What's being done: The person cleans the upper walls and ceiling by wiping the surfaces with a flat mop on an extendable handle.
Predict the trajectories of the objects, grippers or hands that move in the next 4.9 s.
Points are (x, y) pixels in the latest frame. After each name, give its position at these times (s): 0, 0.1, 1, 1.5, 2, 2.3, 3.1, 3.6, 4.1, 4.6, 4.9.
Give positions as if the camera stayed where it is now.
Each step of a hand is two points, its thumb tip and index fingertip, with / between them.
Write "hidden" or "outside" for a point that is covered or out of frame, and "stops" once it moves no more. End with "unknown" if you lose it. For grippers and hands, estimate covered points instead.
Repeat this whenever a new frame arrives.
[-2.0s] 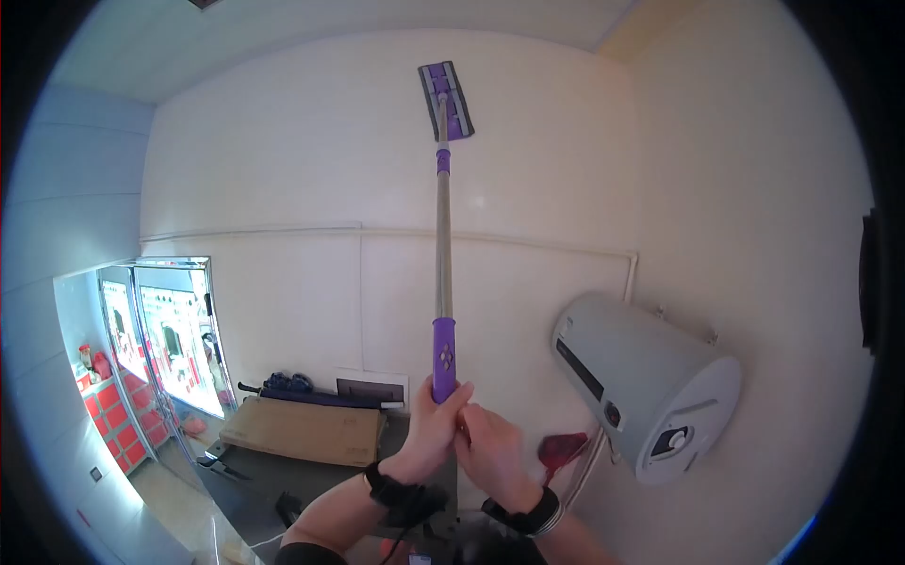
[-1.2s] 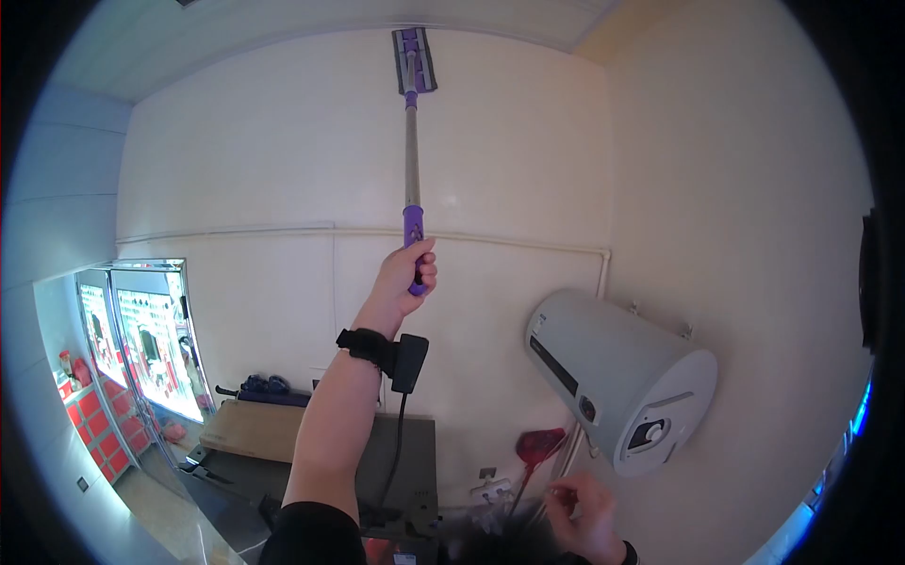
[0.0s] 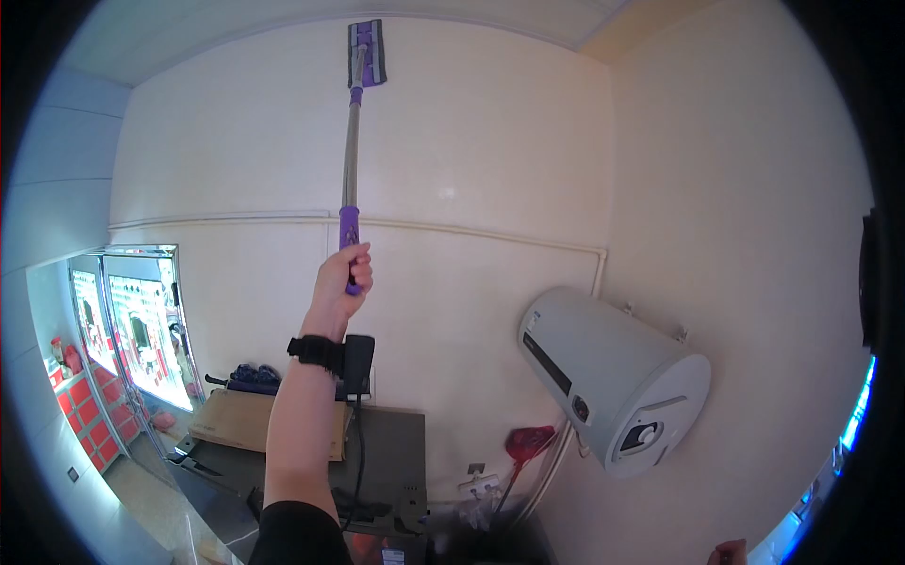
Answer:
purple flat mop with extendable metal handle: (355, 102) (352, 96) (312, 109) (340, 102) (440, 117) (456, 107) (382, 109) (388, 102) (510, 115) (604, 140) (630, 148)
left hand: (364, 243)/(356, 253) (365, 227)/(359, 236) (322, 246)/(313, 242) (370, 253)/(364, 253) (457, 295)/(446, 278) (483, 272)/(470, 264) (393, 244)/(388, 246) (439, 232)/(432, 233) (577, 257)/(571, 253) (638, 283)/(636, 280) (658, 277)/(656, 276)
right hand: (717, 552)/(718, 551) (723, 555)/(724, 553) outside/(731, 560) outside/(739, 564) (721, 562)/(720, 563) (697, 564)/(699, 564) (724, 555)/(723, 556) (736, 563)/(735, 564) unknown

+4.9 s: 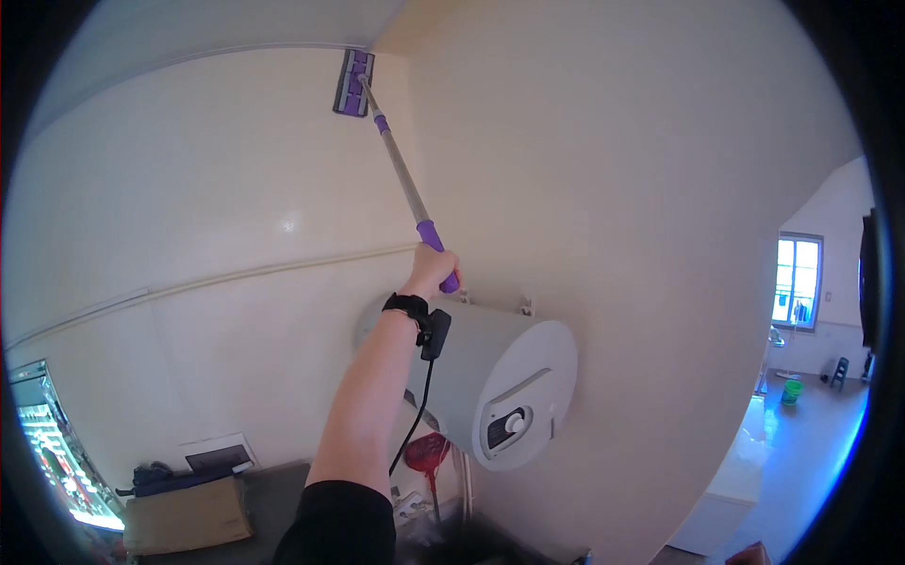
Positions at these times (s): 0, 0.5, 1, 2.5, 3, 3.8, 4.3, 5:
purple flat mop with extendable metal handle: (385, 130) (395, 113) (354, 118) (243, 260) (251, 277) (174, 410) (141, 402) (227, 247)
left hand: (452, 260)/(449, 259) (462, 232)/(458, 232) (375, 212)/(358, 216) (150, 430)/(171, 429) (146, 421)/(167, 421) (158, 438)/(172, 428) (135, 443)/(144, 417) (174, 449)/(183, 440)

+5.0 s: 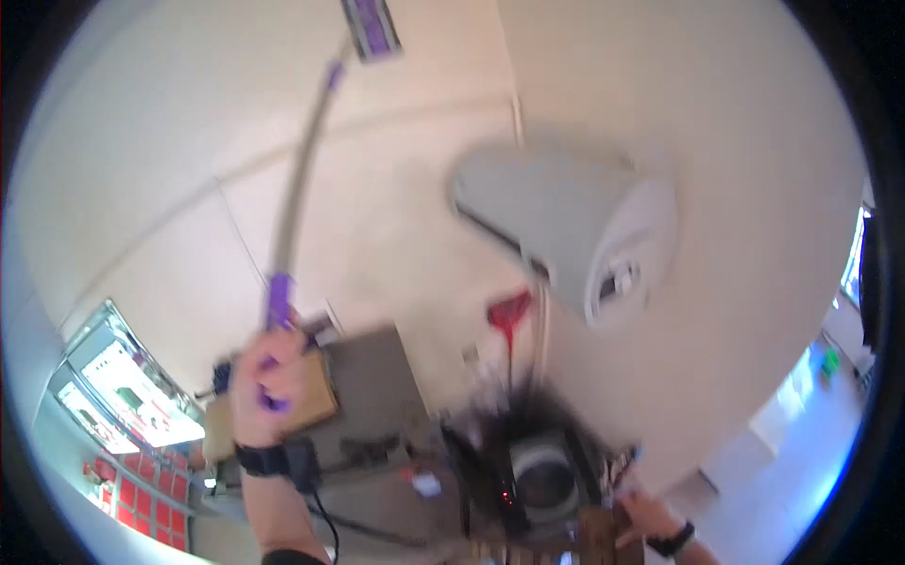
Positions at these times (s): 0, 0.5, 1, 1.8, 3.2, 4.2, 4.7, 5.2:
purple flat mop with extendable metal handle: (331, 88) (296, 87) (267, 88) (375, 53) (596, 507) outside outside outside

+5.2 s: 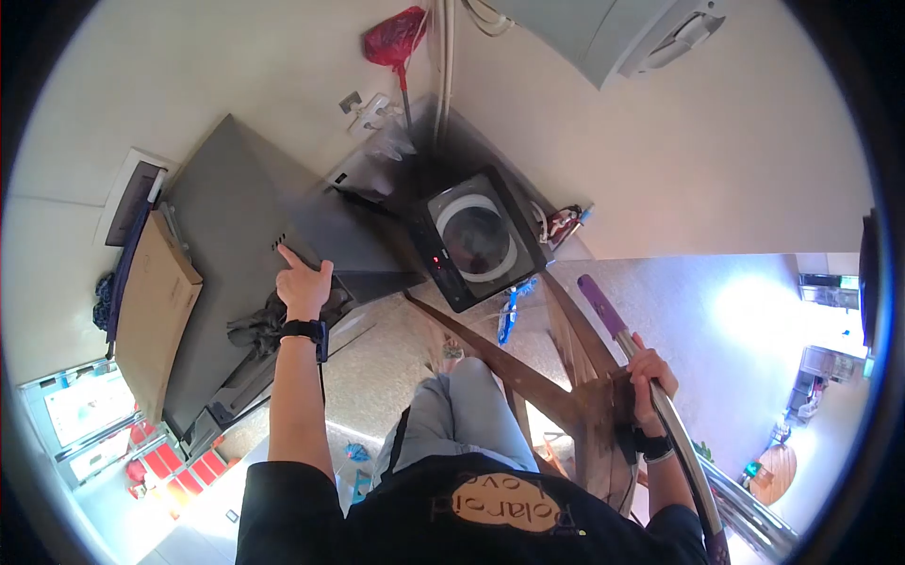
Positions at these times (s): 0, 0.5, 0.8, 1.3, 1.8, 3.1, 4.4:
purple flat mop with extendable metal handle: (711, 530) (707, 499) (700, 473) (696, 454) (689, 431) (731, 467) (755, 434)
left hand: (326, 263)/(277, 247) (325, 264)/(275, 249) (327, 267)/(278, 253) (334, 304)/(284, 270) (344, 327)/(304, 272) (399, 485)/(379, 443) outside
right hand: (639, 374)/(642, 380) (643, 379)/(643, 387) (642, 380)/(644, 386) (647, 382)/(648, 387) (647, 380)/(648, 387) (638, 371)/(637, 369) (637, 365)/(634, 359)

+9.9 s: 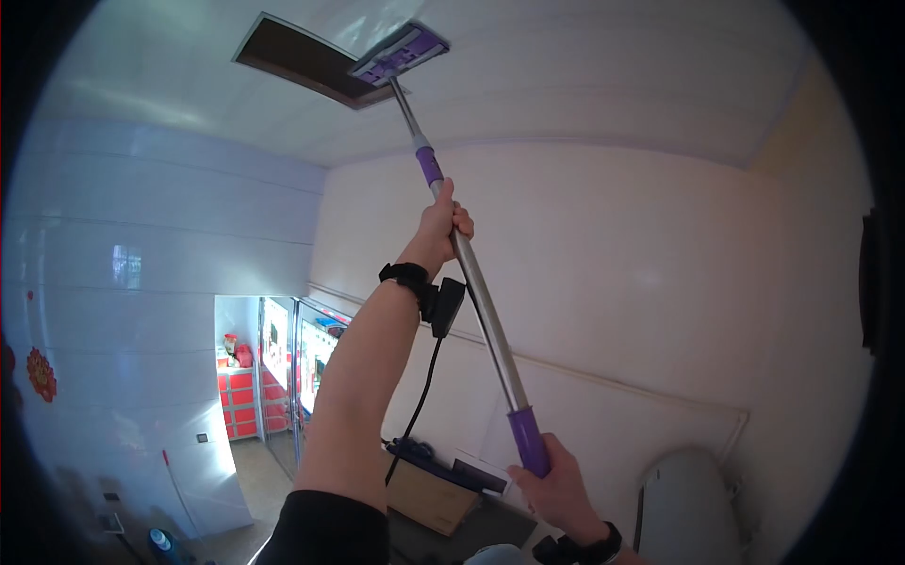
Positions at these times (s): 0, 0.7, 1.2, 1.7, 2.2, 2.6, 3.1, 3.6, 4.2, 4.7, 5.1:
purple flat mop with extendable metal handle: (434, 177) (447, 179) (525, 218) (549, 242) (643, 283) (619, 254) (615, 233) (707, 301) (678, 279) (667, 252) (727, 289)
left hand: (450, 174)/(456, 202) (454, 180)/(459, 207) (533, 240)/(536, 268) (582, 349)/(567, 358) (640, 417)/(629, 402) (639, 335)/(626, 335) (638, 330)/(625, 331) (660, 505)/(649, 487) (662, 425)/(657, 412) (680, 351)/(669, 348) (686, 484)/(678, 463)
right hand: (517, 467)/(529, 455) (534, 486)/(549, 464) (525, 455)/(536, 451) (533, 521)/(544, 513) (565, 559)/(579, 542) (579, 492)/(589, 482) (596, 432)/(606, 429) outside/(594, 561) (592, 517)/(599, 517) (624, 440)/(633, 441) outside

